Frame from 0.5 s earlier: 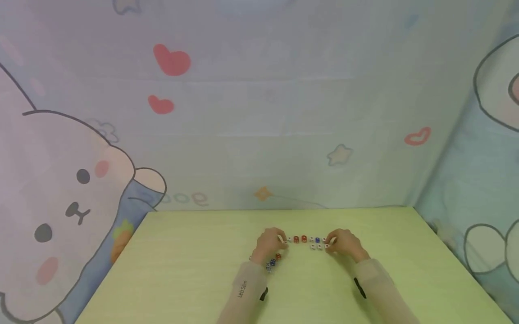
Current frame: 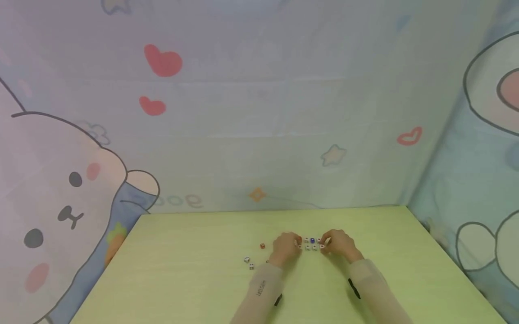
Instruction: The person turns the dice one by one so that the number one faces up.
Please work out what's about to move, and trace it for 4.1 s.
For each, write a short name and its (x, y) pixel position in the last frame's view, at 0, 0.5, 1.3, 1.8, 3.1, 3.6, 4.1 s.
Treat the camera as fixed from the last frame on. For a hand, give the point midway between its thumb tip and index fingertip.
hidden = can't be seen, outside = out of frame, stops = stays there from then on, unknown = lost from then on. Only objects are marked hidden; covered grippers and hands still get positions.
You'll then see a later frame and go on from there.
left hand: (295, 241) (297, 239) (261, 238) (261, 241) stops

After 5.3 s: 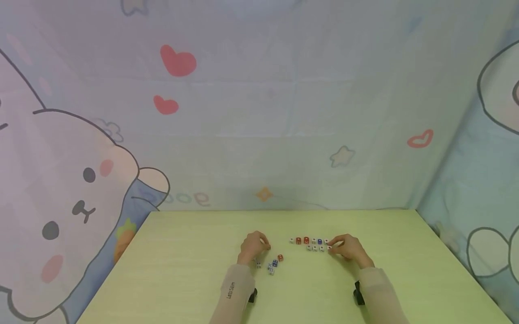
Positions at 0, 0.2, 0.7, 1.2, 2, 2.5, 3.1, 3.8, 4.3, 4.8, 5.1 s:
small red die: (268, 247) (269, 246) (270, 245) (295, 246) (301, 248) stops
left hand: (267, 241) (267, 242) (269, 241) (292, 242) (296, 241) (279, 237) (277, 249) stops

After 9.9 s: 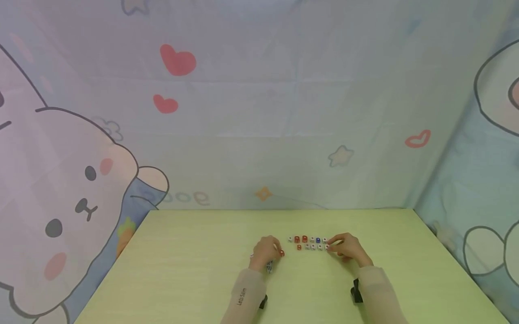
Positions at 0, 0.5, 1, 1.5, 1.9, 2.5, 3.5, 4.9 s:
red die: (282, 254) (283, 253) (292, 246) stops
left hand: (277, 249) (281, 248) (288, 240) (287, 242) (287, 242) (267, 237) (249, 252) (255, 247)

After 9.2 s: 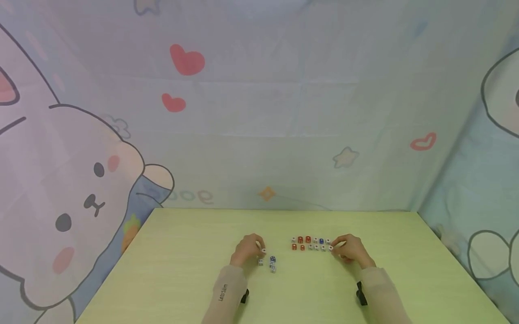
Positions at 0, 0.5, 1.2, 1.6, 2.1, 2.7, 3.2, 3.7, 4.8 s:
white die: (263, 250) (263, 251) (284, 238) (287, 239) stops
white die: (260, 263) (260, 263) (260, 263) (260, 263) (260, 263) (260, 263) (261, 261) (264, 256) (263, 252)
left hand: (262, 248) (262, 247) (282, 235) (284, 233) (283, 235) (259, 246) (260, 256) (263, 250) (261, 248)

